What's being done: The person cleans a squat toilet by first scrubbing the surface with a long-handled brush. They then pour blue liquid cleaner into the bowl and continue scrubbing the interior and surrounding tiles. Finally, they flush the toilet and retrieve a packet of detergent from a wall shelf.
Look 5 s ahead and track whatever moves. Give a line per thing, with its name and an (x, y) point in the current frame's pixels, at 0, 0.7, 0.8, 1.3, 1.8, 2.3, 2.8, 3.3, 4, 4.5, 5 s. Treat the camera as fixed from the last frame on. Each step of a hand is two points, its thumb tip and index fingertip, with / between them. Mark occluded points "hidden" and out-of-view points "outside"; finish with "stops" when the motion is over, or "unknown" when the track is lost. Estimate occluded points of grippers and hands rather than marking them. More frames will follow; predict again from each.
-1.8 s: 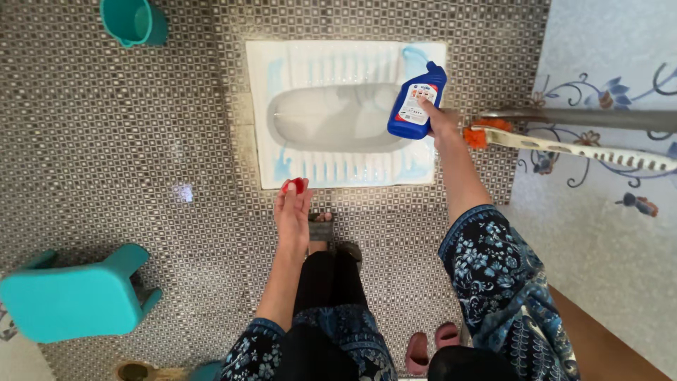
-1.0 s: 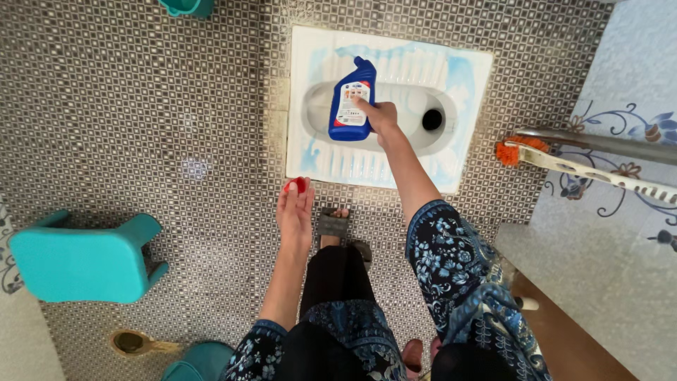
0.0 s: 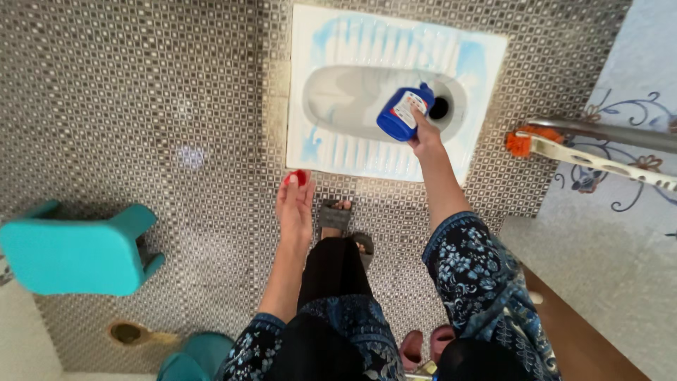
blue toilet cleaner bottle: (405, 112) (375, 180) (395, 185) (469, 190) (511, 243) outside outside hidden hidden hidden hidden
red bottle cap: (296, 178) (296, 196) (301, 197) (341, 198) (561, 279) hidden hidden hidden hidden hidden hidden
left hand: (293, 178)/(295, 175) (293, 193)/(293, 190) (299, 194)/(298, 191) (329, 190)/(328, 183) (475, 219)/(463, 190) outside unknown
right hand: (413, 107)/(410, 112) (370, 173)/(394, 174) (391, 179)/(415, 182) (464, 190)/(468, 188) (483, 247)/(499, 236) outside/(668, 368) outside outside unknown

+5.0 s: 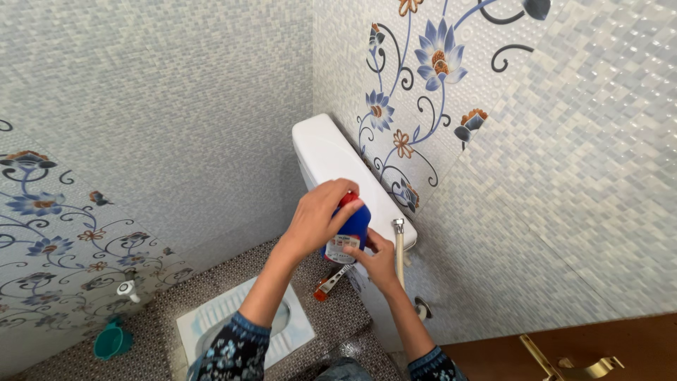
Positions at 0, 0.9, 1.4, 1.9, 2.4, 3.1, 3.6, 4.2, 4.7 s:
blue toilet cleaner bottle: (349, 229) (371, 176) (377, 171) (388, 172) (383, 187) (383, 187) hidden hidden hidden
red bottle cap: (348, 198) (380, 143) (387, 145) (403, 142) (397, 141) hidden hidden hidden hidden
long-handled brush with orange bristles: (333, 280) (333, 280) (333, 280) (333, 280) (333, 280) (333, 280) (344, 275) (346, 299) (320, 343)
left hand: (359, 202)/(354, 193) (341, 193)/(331, 172) (307, 236)/(301, 218) (279, 276)/(277, 260) (265, 302)/(265, 286) (280, 342)/(277, 333) (297, 340)/(294, 332) (286, 359)/(284, 352) outside
right hand: (344, 249)/(348, 231) (367, 189)/(376, 177) (372, 189)/(386, 180) (378, 193)/(396, 185) (378, 244)/(394, 232) (352, 305)/(347, 294) (372, 266)/(370, 259) (368, 312)/(374, 291) (333, 357)/(337, 346)

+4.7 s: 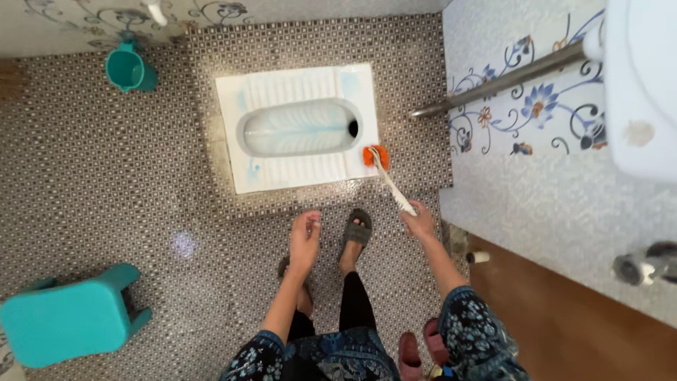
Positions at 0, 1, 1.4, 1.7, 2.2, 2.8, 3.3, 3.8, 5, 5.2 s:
long-handled brush with orange bristles: (391, 186) (373, 146) (379, 178) (372, 170) (361, 167) (356, 164) (364, 194) (359, 171) (386, 190) (364, 193)
left hand: (316, 223)/(315, 213) (296, 233)/(296, 225) (300, 234)/(300, 226) (301, 237)/(301, 228) (301, 242)/(301, 233) (301, 244)/(300, 236) (299, 247)/(299, 238) (302, 231)/(303, 223) (299, 237)/(299, 228) (299, 237)/(299, 228)
right hand: (399, 208)/(406, 196) (388, 179)/(395, 170) (397, 208)/(402, 201) (394, 194)/(394, 190) (383, 200)/(386, 192) (375, 200)/(380, 187) (383, 228)/(389, 212) (377, 202)/(381, 190) (401, 227)/(405, 211) (377, 231)/(384, 218)

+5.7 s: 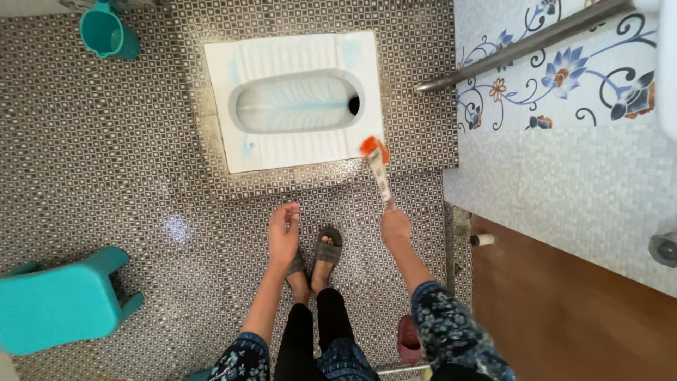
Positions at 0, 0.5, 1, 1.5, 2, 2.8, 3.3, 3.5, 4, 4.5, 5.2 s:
long-handled brush with orange bristles: (380, 175) (385, 165) (384, 154) (389, 135) (391, 107) (393, 48) (402, 40) (396, 37) (396, 37) (394, 38) (375, 38)
left hand: (296, 216)/(296, 206) (288, 218)/(289, 207) (285, 209)/(286, 200) (288, 197)/(289, 189) (299, 185)/(298, 178) (324, 124)/(323, 116) (323, 136)/(321, 128) (322, 133)/(320, 126) (315, 135)/(315, 126) (314, 137)/(313, 128) (312, 141)/(311, 133)
right hand: (391, 211)/(398, 195) (397, 202)/(404, 191) (393, 191)/(398, 184) (399, 177)/(403, 164) (404, 148)/(407, 133) (406, 86)/(413, 79) (419, 81)/(428, 77) (409, 71)/(416, 64) (411, 77)/(415, 63) (406, 80)/(414, 64) (394, 81)/(400, 67)

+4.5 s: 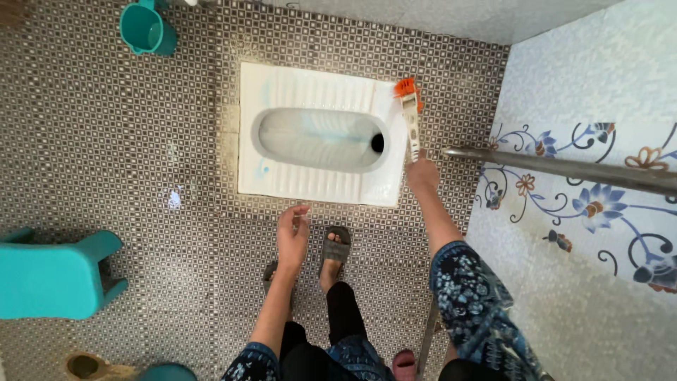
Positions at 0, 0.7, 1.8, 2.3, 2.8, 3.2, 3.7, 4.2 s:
long-handled brush with orange bristles: (410, 119) (392, 118) (371, 113) (369, 115) (377, 112) (371, 123) (386, 132) (367, 132)
left hand: (305, 216)/(306, 206) (302, 218)/(304, 209) (240, 180)/(245, 171) (236, 173)/(241, 164) (234, 179)/(238, 167) (235, 179)/(239, 170) (222, 182)/(226, 172) (221, 185)/(227, 176)
right hand: (411, 162)/(424, 148) (399, 165)/(408, 151) (376, 172)/(385, 150) (377, 171)/(385, 151) (386, 172)/(394, 152) (385, 176)/(389, 154) (394, 168)/(405, 166) (384, 178)/(386, 166)

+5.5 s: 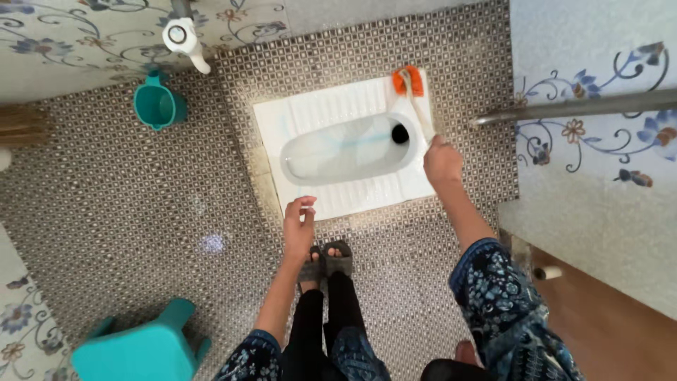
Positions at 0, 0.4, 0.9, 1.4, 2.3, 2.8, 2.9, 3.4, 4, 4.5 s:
long-handled brush with orange bristles: (419, 110) (421, 113) (430, 107) (410, 108) (409, 130) (409, 131) (419, 135) (395, 127) (404, 132) (402, 130)
left hand: (309, 209)/(310, 199) (308, 211)/(309, 201) (314, 210)/(315, 199) (313, 211)/(315, 201) (310, 214)/(312, 204) (311, 214)/(313, 204) (310, 215)/(313, 206) (299, 225)/(300, 216) (313, 217)/(315, 207) (317, 219)/(318, 210)
right hand: (433, 150)/(440, 144) (427, 156)/(437, 143) (442, 159)/(446, 136) (431, 156)/(430, 136) (433, 186)/(430, 161) (428, 191)/(429, 165) (434, 190)/(436, 164) (411, 183)/(416, 159) (426, 184)/(429, 160) (431, 182)/(428, 158)

